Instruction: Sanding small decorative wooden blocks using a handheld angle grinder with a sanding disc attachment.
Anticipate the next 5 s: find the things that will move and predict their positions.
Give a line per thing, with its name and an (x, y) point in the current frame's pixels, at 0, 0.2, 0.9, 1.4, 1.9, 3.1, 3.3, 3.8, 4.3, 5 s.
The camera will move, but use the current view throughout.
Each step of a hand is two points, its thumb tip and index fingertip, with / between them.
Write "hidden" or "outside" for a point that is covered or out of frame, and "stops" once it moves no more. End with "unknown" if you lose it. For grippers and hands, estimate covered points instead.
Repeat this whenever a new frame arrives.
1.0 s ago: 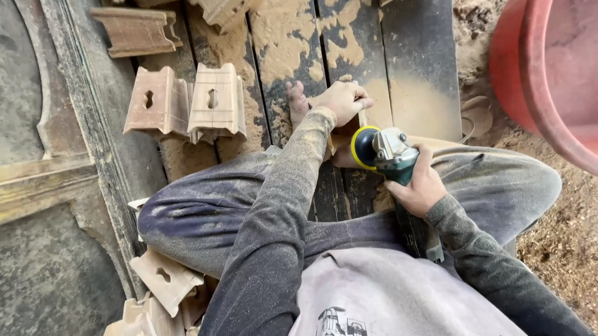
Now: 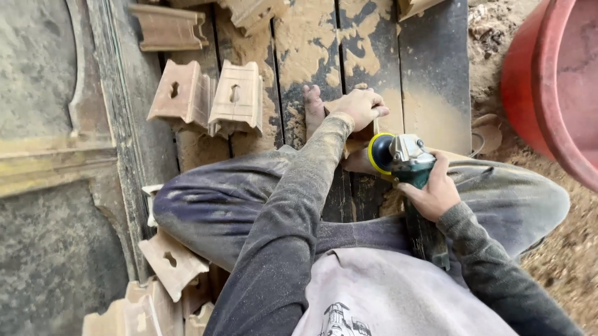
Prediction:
green angle grinder with yellow sanding disc: (414, 175) (435, 186) (440, 161) (445, 139) (454, 203) (426, 199) stops
hollow carved wooden block: (361, 126) (364, 128) (320, 133) (331, 123) (347, 148) (377, 130) stops
left hand: (385, 109)/(381, 114) (388, 108)/(378, 100) (303, 130)/(306, 120) (323, 113)/(322, 99) (367, 124)/(366, 127) (399, 105)/(392, 113) (399, 106)/(393, 112) (395, 106)/(393, 113) (400, 108)/(392, 117) (402, 110)/(394, 119)
right hand: (398, 182)/(430, 153) (427, 193)/(446, 168) unknown

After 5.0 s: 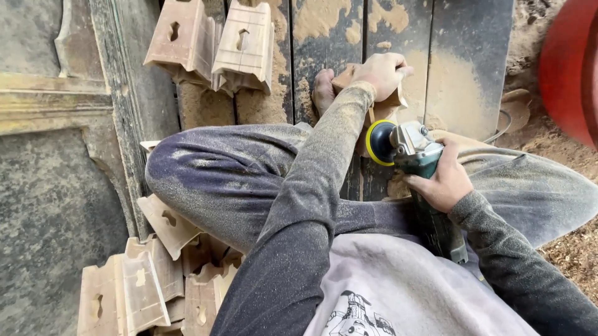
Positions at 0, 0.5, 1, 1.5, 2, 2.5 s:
green angle grinder with yellow sanding disc: (422, 168) (423, 171) (422, 164) (448, 176) (454, 178) (446, 178)
hollow carved wooden block: (377, 94) (376, 101) (376, 95) (369, 111) (348, 97) (340, 97)
left hand: (409, 72)/(400, 82) (410, 72)/(408, 81) (410, 72)/(408, 81) (400, 97)/(386, 102) (336, 83)/(345, 79) (324, 98)/(316, 89)
right hand: (413, 180)/(443, 141) (405, 173)/(440, 141) (405, 171)/(436, 138) (433, 182)/(471, 150) (442, 182)/(475, 157) (437, 183)/(465, 160)

